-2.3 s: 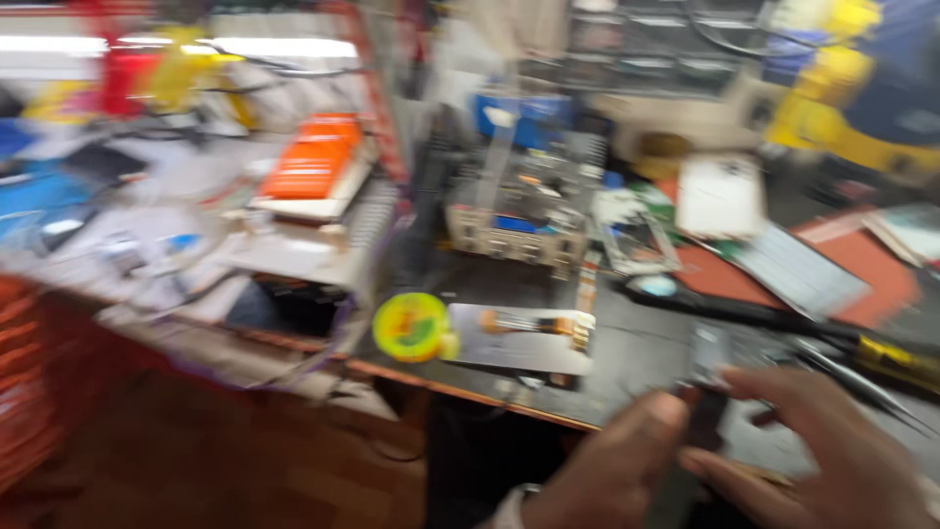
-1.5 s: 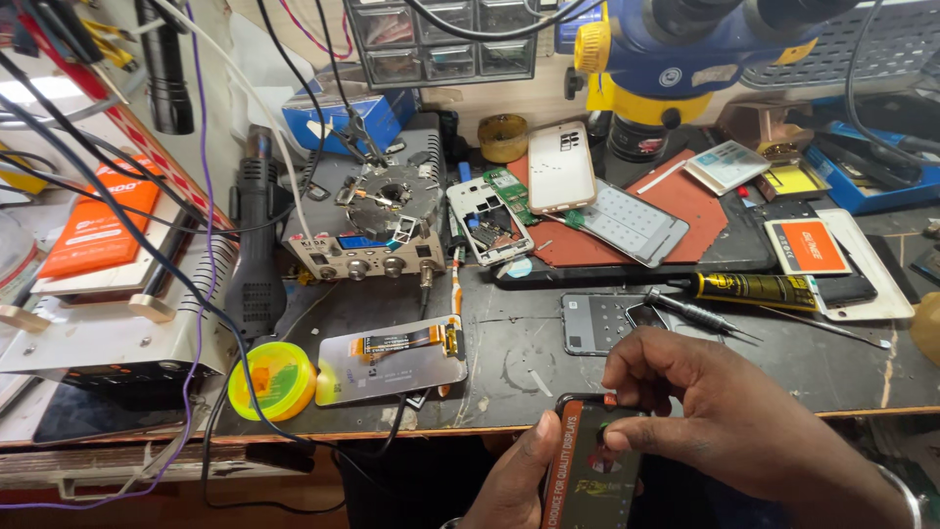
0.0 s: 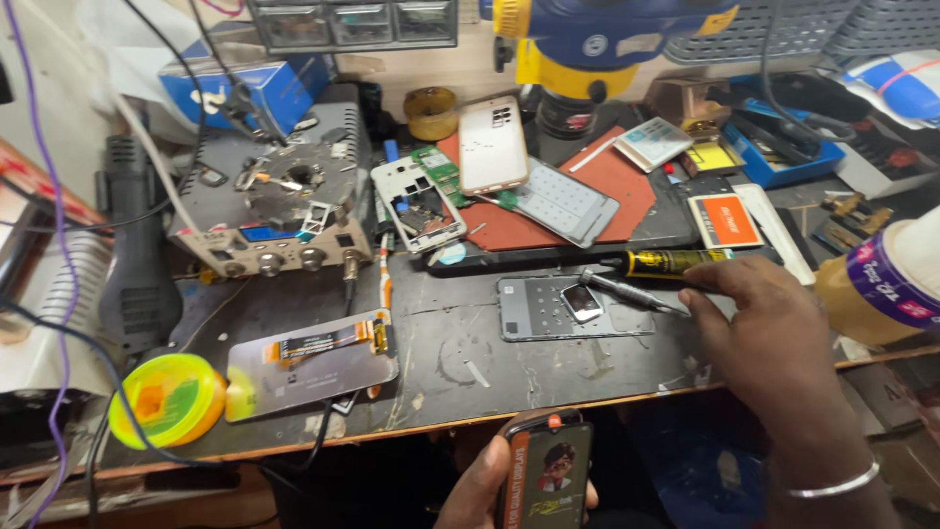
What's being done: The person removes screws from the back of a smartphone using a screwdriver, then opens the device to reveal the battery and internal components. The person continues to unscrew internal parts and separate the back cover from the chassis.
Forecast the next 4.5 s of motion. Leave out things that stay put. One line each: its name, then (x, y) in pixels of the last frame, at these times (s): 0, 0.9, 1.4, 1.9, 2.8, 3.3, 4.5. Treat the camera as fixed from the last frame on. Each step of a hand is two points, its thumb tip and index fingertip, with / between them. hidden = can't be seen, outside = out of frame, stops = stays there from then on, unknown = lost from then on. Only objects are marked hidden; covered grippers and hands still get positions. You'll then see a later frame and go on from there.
smartphone with black and orange screen film: (548, 479) (553, 484) (553, 480) (557, 485) (548, 480) (478, 442) (461, 398)
silver precision screwdriver: (629, 291) (644, 278) (629, 352) (589, 371) (596, 307) (584, 278) (585, 280)
left hand: (488, 439)/(556, 421) (492, 447)/(575, 427) (492, 447)/(577, 427) (495, 458)/(575, 400) (486, 441)/(577, 436) (399, 367)/(511, 353) (379, 358)/(459, 338)
right hand: (684, 296)/(692, 275) (647, 304)/(652, 273) (634, 387)/(612, 352) (589, 410)/(571, 380) (600, 322)/(570, 305) (589, 290)/(603, 272) (485, 505)/(495, 374)

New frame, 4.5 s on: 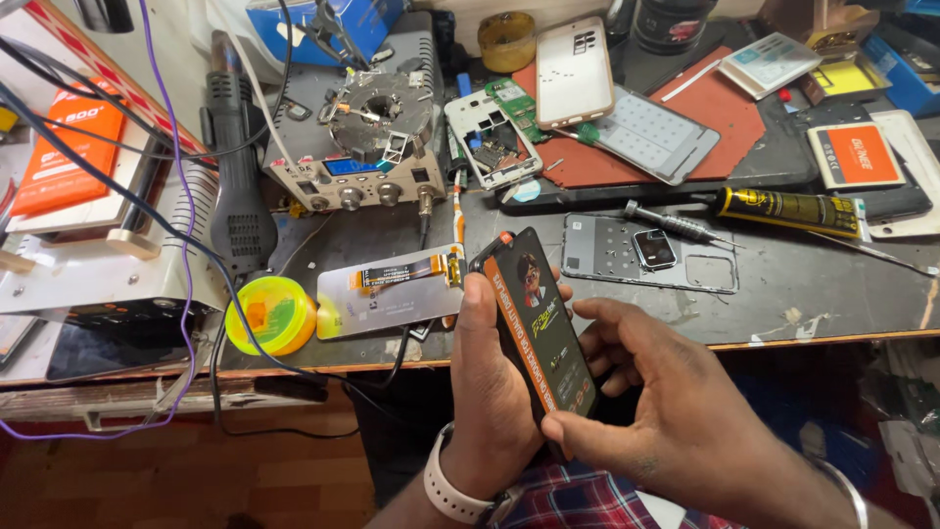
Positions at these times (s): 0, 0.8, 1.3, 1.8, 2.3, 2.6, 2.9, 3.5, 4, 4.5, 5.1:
smartphone with black and orange screen film: (535, 331) (549, 338) (538, 330) (530, 321) (487, 312) (495, 316) (508, 309) (513, 311) (494, 304) (514, 308) (519, 310)
left hand: (455, 284)/(535, 271) (512, 291)/(550, 248) (465, 265)/(546, 250) (440, 251)/(535, 248) (367, 230)/(481, 208) (377, 236)/(492, 212) (401, 230)/(499, 215) (402, 226)/(503, 213) (378, 228)/(484, 206) (410, 234)/(501, 216) (413, 244)/(505, 222)
right hand: (556, 436)/(570, 312) (560, 412)/(555, 326) (561, 392)/(565, 288) (543, 369)/(562, 272) (598, 442)/(610, 404) (574, 440)/(580, 414) (576, 435)/(579, 410) (586, 419)/(598, 411) (587, 406)/(603, 386) (585, 419)/(589, 398) (596, 420)/(596, 408)

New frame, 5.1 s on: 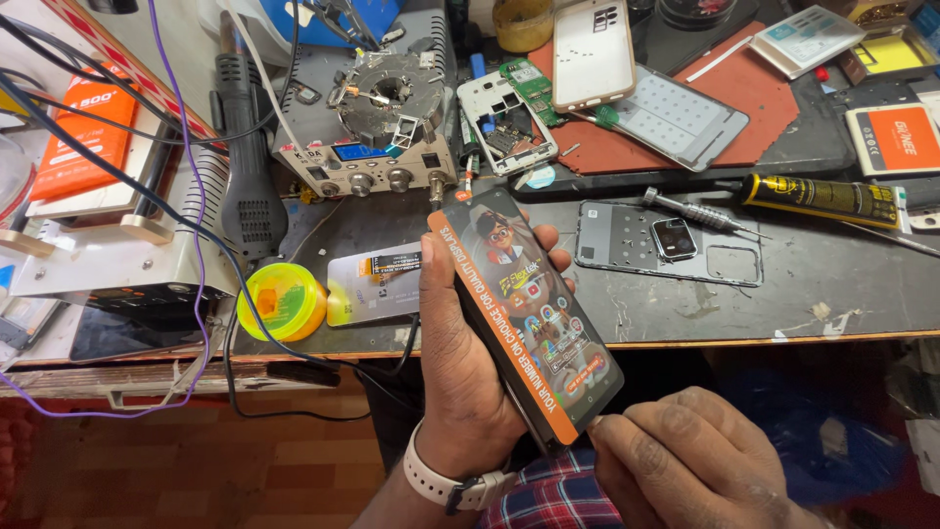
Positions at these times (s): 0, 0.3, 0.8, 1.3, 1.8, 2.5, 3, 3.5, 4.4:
smartphone with black and orange screen film: (524, 314) (502, 308) (495, 304) (515, 312) (487, 296) (538, 274) stops
silver precision screwdriver: (699, 213) (699, 213) (699, 213) (699, 213) (699, 213) (691, 193) (759, 295) (707, 340) (699, 330)
left hand: (414, 245)/(512, 222) (387, 233)/(490, 209) (379, 234)/(480, 204) (401, 233)/(511, 207) (370, 222)/(480, 192) (439, 205)/(536, 184) (439, 214)/(539, 180) (442, 227)/(541, 187) (443, 222)/(538, 185)
right hand: (603, 430)/(602, 419) (590, 454)/(598, 447) (589, 403)/(597, 381) (596, 412)/(607, 409) (617, 403)/(608, 389) (709, 202)/(703, 175) (742, 311)/(742, 272) (697, 359)/(697, 323) (689, 348)/(684, 317)

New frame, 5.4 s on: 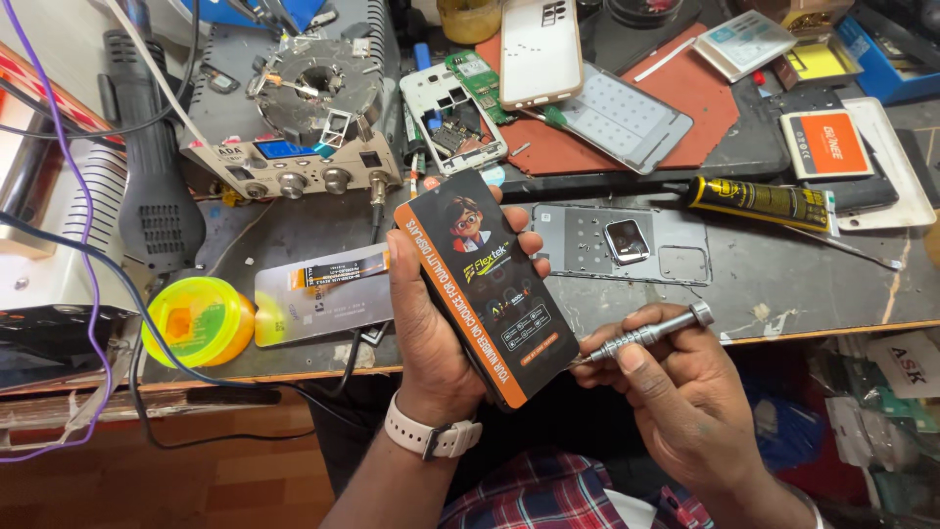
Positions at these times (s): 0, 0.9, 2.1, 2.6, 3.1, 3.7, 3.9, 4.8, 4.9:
smartphone with black and orange screen film: (485, 288) (476, 279) (508, 301) (490, 270) (481, 254) (477, 246) stops
silver precision screwdriver: (646, 335) (690, 418) outside (694, 382) (678, 331) (656, 307) (647, 313) stops
left hand: (380, 234)/(486, 193) (377, 234)/(479, 205) (406, 228)/(505, 219) (391, 217)/(478, 188) (386, 221)/(457, 179) (381, 226)/(444, 172) (379, 226)/(445, 171) (374, 239)/(434, 170) (374, 238)/(434, 171)
right hand: (635, 357)/(628, 324) (678, 452)/(670, 447) outside (737, 372)/(666, 374) (633, 351)/(641, 312) (615, 334)/(619, 306) (612, 342)/(613, 311) (599, 335)/(605, 309) (597, 332)/(603, 306)

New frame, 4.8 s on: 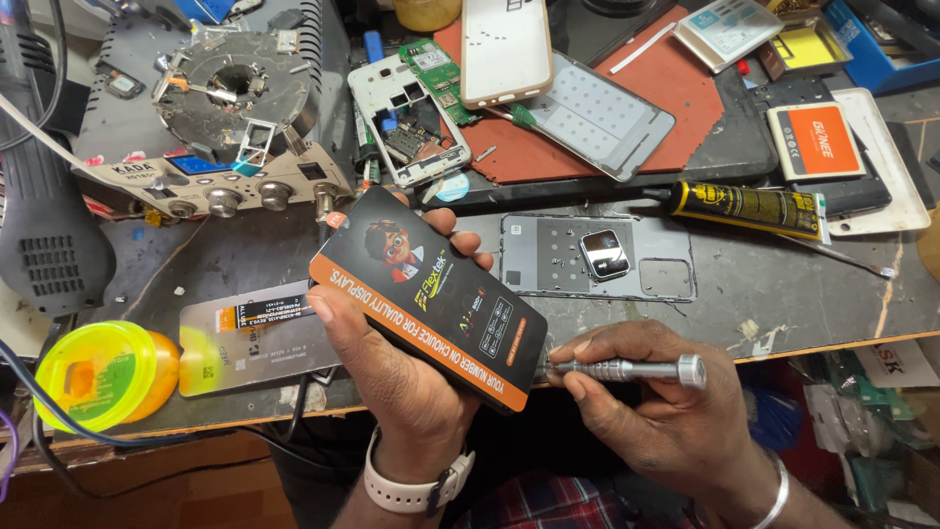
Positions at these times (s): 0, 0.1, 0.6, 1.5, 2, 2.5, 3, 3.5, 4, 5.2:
smartphone with black and orange screen film: (429, 300) (429, 299) (428, 296) (427, 298) (427, 300) (427, 301) (426, 298) (431, 309) (431, 323) (439, 305)
silver precision screwdriver: (624, 369) (626, 369) (626, 371) (628, 378) (626, 376) (624, 374) (610, 391) (628, 375) (643, 322) (630, 437)
left hand: (300, 304)/(380, 203) (300, 302)/(380, 203) (299, 302)/(383, 203) (299, 293)/(381, 204) (301, 292)/(383, 206) (298, 290)/(383, 206) (298, 284)/(382, 204) (295, 271)/(399, 208) (290, 263)/(417, 197) (316, 295)/(408, 213)
right hand: (577, 384)/(583, 353) (575, 382)/(581, 350) (575, 378)/(586, 344) (582, 379)/(594, 352) (580, 378)/(595, 346) (577, 376)/(591, 344) (565, 374)/(584, 349) (579, 362)/(598, 331) (623, 348)/(601, 326) (595, 454)/(593, 422)

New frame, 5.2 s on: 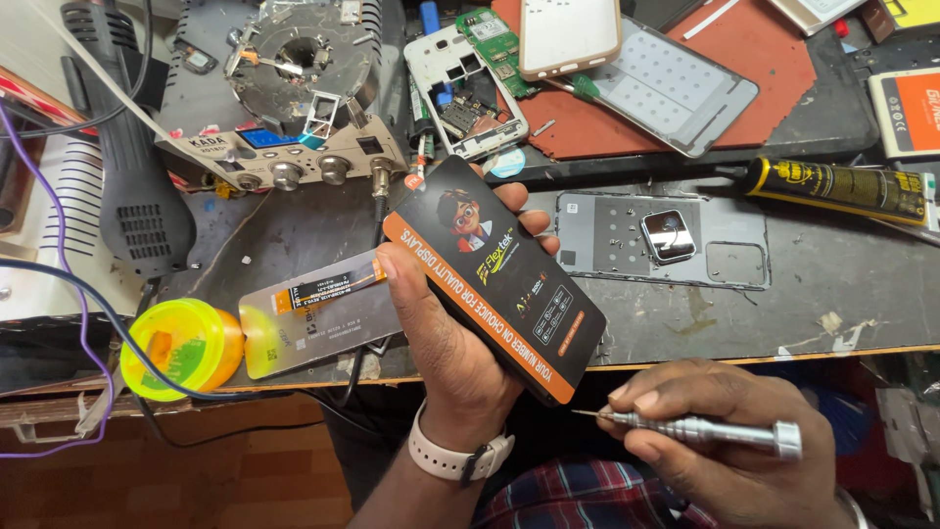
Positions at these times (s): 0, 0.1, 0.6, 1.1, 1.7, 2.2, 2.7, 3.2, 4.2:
silver precision screwdriver: (693, 429) (687, 422) (679, 412) (690, 394) (691, 395) (689, 388) (720, 384) (695, 381) (688, 354)
left hand: (372, 264)/(463, 183) (370, 265)/(464, 182) (367, 264)/(464, 182) (363, 262)/(461, 184) (364, 265)/(459, 179) (367, 257)/(457, 179) (365, 253)/(453, 177) (365, 255)/(454, 180) (360, 248)/(481, 179)
right hand: (652, 444)/(652, 411) (646, 439)/(645, 403) (630, 427)/(624, 396) (629, 395)/(633, 371) (625, 381)/(642, 360) (627, 364)/(647, 344) (658, 384)/(670, 358) (644, 366)/(660, 341) (623, 393)/(630, 327)

